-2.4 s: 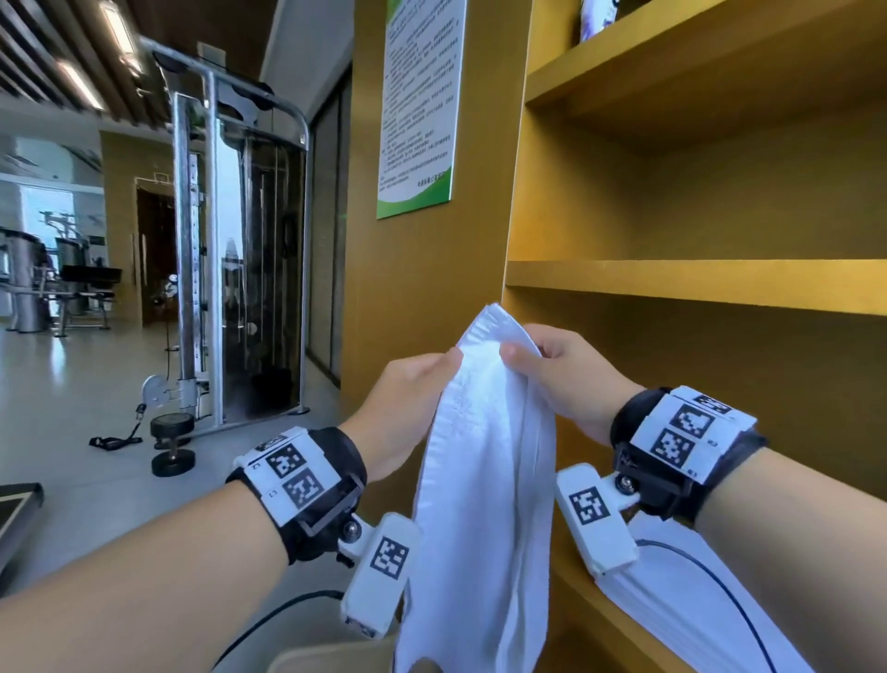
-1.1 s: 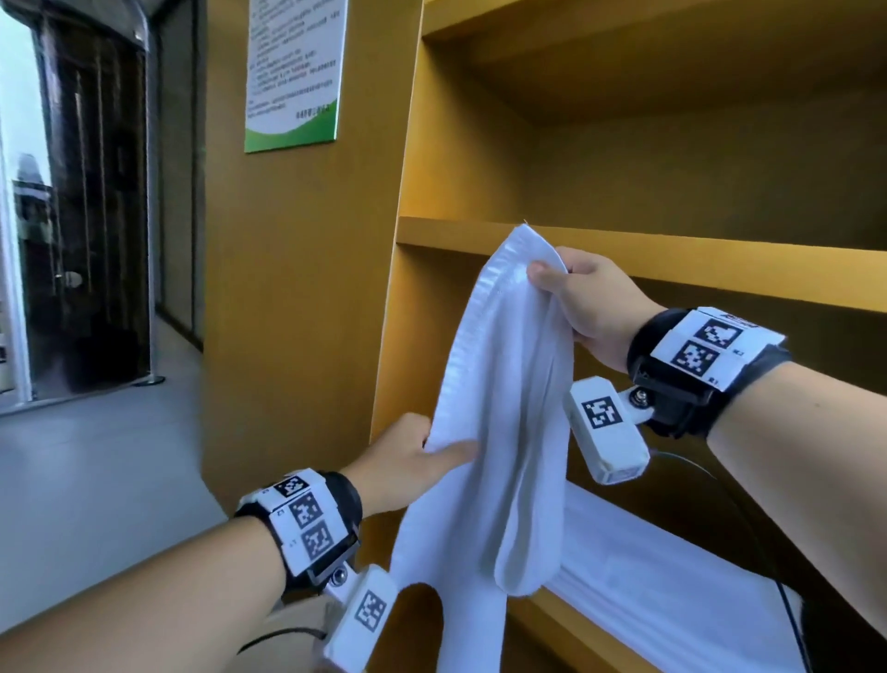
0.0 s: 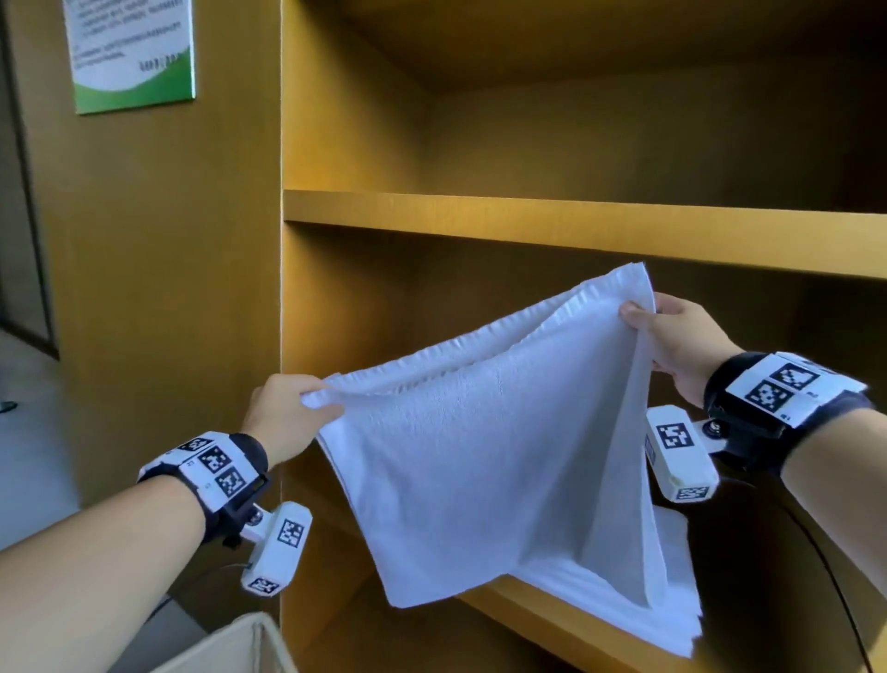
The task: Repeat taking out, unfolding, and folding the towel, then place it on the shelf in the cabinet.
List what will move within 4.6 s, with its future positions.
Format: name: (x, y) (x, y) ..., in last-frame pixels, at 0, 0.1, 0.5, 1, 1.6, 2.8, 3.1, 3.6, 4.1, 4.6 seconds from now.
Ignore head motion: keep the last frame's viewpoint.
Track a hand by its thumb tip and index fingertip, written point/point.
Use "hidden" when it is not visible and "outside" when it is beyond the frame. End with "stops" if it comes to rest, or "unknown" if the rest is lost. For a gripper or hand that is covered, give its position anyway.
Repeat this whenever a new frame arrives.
white towel: (492, 447) (501, 448) (530, 437) (555, 401) (565, 400) (546, 509) (541, 532) (546, 500) (537, 491) (535, 499)
left hand: (335, 410)/(322, 424) (341, 392)/(331, 409) (381, 332)/(376, 321) (444, 309)/(432, 295) (451, 325)/(449, 316) (422, 433)/(419, 441) (423, 454)/(419, 461) (440, 419)/(434, 431) (445, 415)/(440, 419) (436, 440)/(424, 450)
right hand: (627, 300)/(617, 305) (643, 309)/(635, 317) (692, 329)/(681, 331) (721, 327)/(711, 328) (720, 358)/(711, 360) (693, 506)/(684, 530) (685, 527)/(681, 553) (679, 486)/(672, 497) (660, 480)/(659, 494) (653, 507)/(661, 522)

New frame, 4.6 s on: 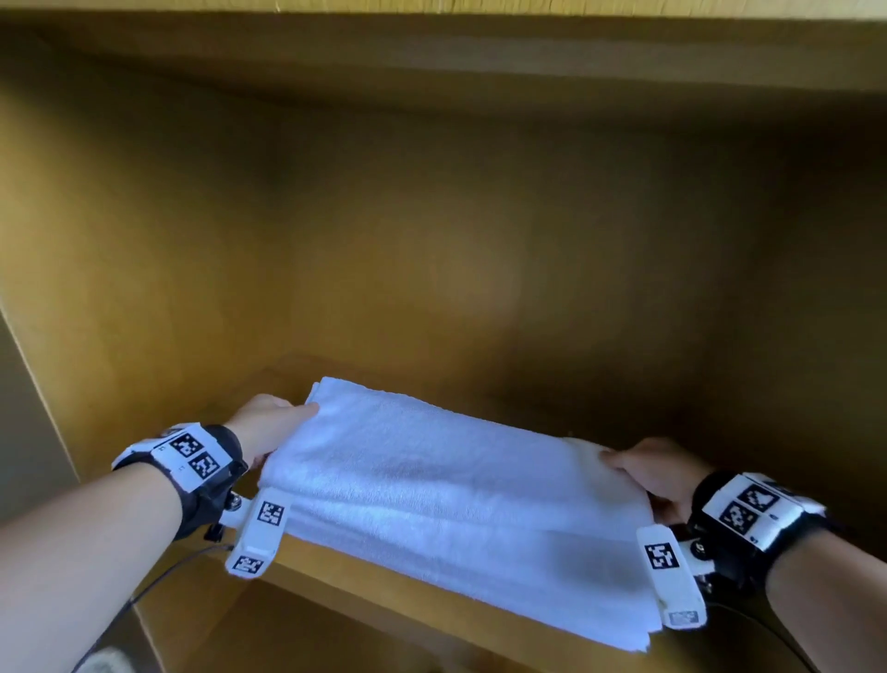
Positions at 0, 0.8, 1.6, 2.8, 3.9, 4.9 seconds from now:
white towel: (455, 472) (460, 482) (474, 397) (471, 470) (468, 482) (465, 502)
left hand: (316, 407)/(298, 423) (288, 502)/(308, 462) (290, 325)/(306, 337) (314, 340)/(300, 336) (329, 398)/(324, 407) (300, 459)/(282, 443)
right hand: (599, 462)/(608, 478) (616, 532)/(622, 501) (656, 371)/(650, 362) (643, 410)/(645, 414) (621, 484)/(624, 492) (602, 548)/(646, 484)

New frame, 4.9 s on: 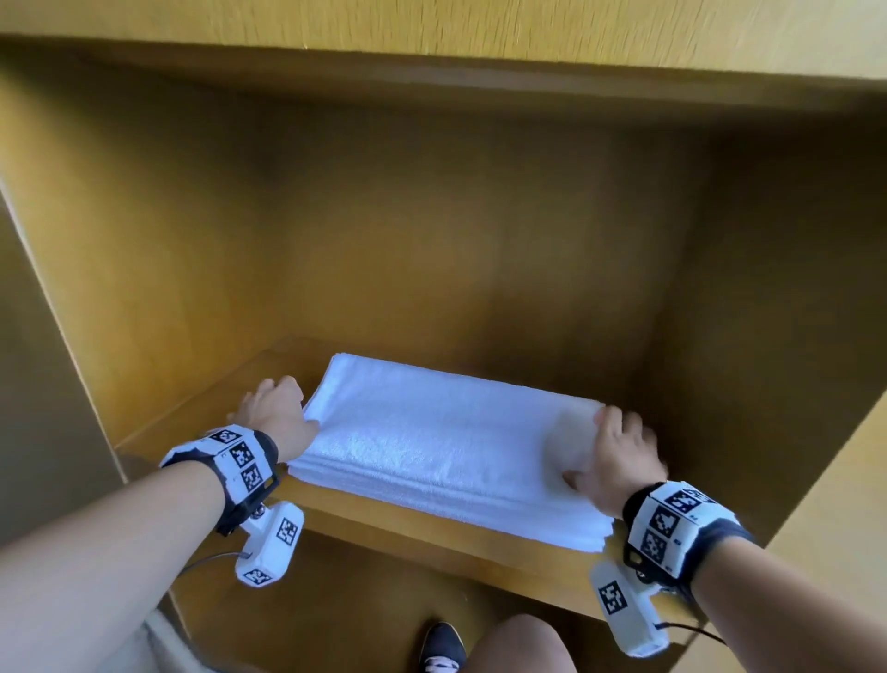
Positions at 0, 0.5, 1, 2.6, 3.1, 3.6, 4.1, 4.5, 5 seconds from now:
white towel: (455, 433) (456, 458) (456, 458) hidden hidden hidden hidden hidden hidden
left hand: (312, 417)/(295, 404) (317, 462)/(314, 479) (263, 527)/(256, 538) outside unknown
right hand: (566, 474)/(601, 422) (517, 486)/(536, 491) (392, 496)/(412, 507) outside outside outside outside outside outside

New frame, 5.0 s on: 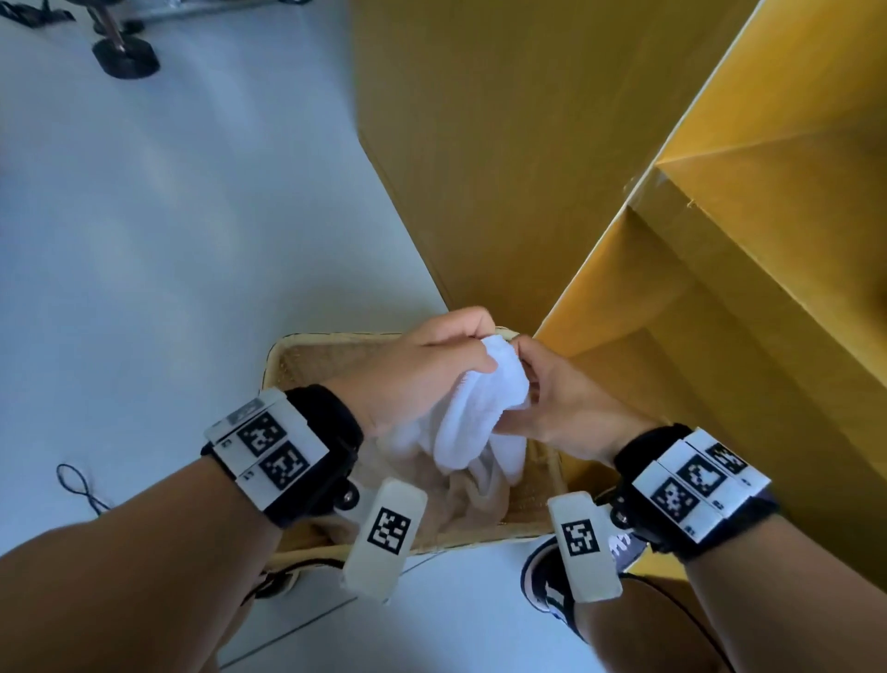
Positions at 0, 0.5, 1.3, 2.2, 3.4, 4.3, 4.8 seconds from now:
white towel: (474, 413) (496, 380) (528, 317) (461, 384) (453, 355) (444, 398) (466, 378)
left hand: (490, 358)/(479, 364) (497, 317)/(474, 330) (433, 388)/(411, 405) (436, 302)/(416, 295) (382, 270)/(389, 274) (449, 349)/(443, 307) (450, 332)/(449, 323)
right hand: (477, 417)/(483, 374) (537, 340)/(500, 322) (579, 262)/(553, 238) (528, 339)/(526, 330) (512, 341)/(547, 362) (471, 358)/(461, 320) (512, 315)/(502, 324)

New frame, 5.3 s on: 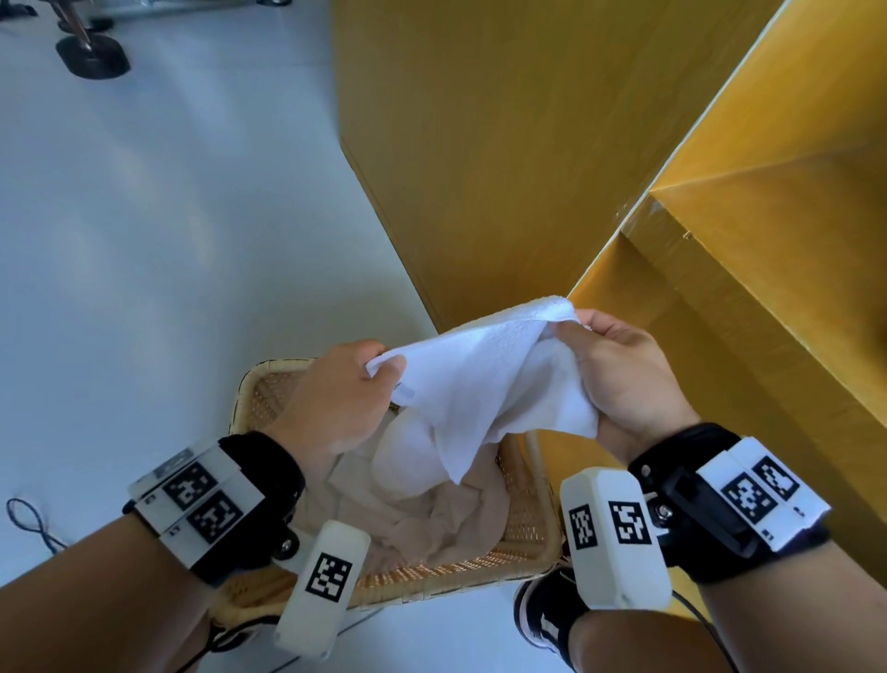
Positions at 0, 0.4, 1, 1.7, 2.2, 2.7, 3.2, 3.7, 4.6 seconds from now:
white towel: (474, 386) (451, 382) (432, 384) (451, 396) (452, 393) (445, 390) (421, 389) (421, 444) (503, 524)
left hand: (393, 354)/(367, 383) (392, 308)/(369, 348) (397, 303)/(391, 345) (433, 308)/(469, 312) (442, 323)/(479, 319) (432, 301)/(427, 336) (371, 195)/(366, 267) (194, 78)/(245, 176) (221, 164)/(254, 263)
right hand: (553, 321)/(542, 328) (551, 328)/(554, 320) (502, 355)/(503, 359) (476, 334)/(478, 350) (482, 318)/(488, 345) (489, 343)/(508, 375) (504, 423)/(525, 428) (593, 469)/(624, 458) (765, 432)/(782, 428)

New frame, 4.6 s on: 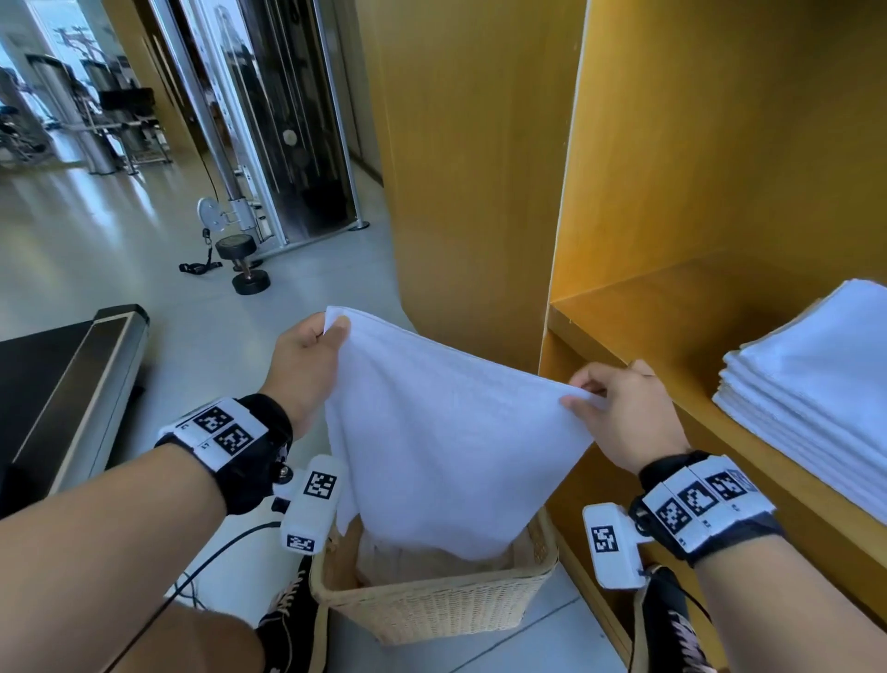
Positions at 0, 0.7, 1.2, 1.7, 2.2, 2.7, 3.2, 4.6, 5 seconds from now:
white towel: (441, 437) (459, 447) (486, 473) (521, 460) (546, 441) (566, 443) (585, 431) (583, 430) (554, 400)
left hand: (343, 318)/(349, 346) (434, 315)/(411, 355) (499, 354)/(469, 384) (505, 351)/(512, 364) (499, 400)/(484, 386) (548, 438)/(530, 455) (555, 511)/(536, 512) (406, 424)/(385, 444) (360, 350)/(318, 370)
right hand: (568, 397)/(572, 393) (574, 425)/(572, 421) (496, 397)/(493, 378) (533, 364)/(514, 364) (567, 351)/(547, 343) (588, 347)/(562, 337) (617, 346)/(590, 340) (739, 304)/(711, 306) (761, 236)/(729, 269)

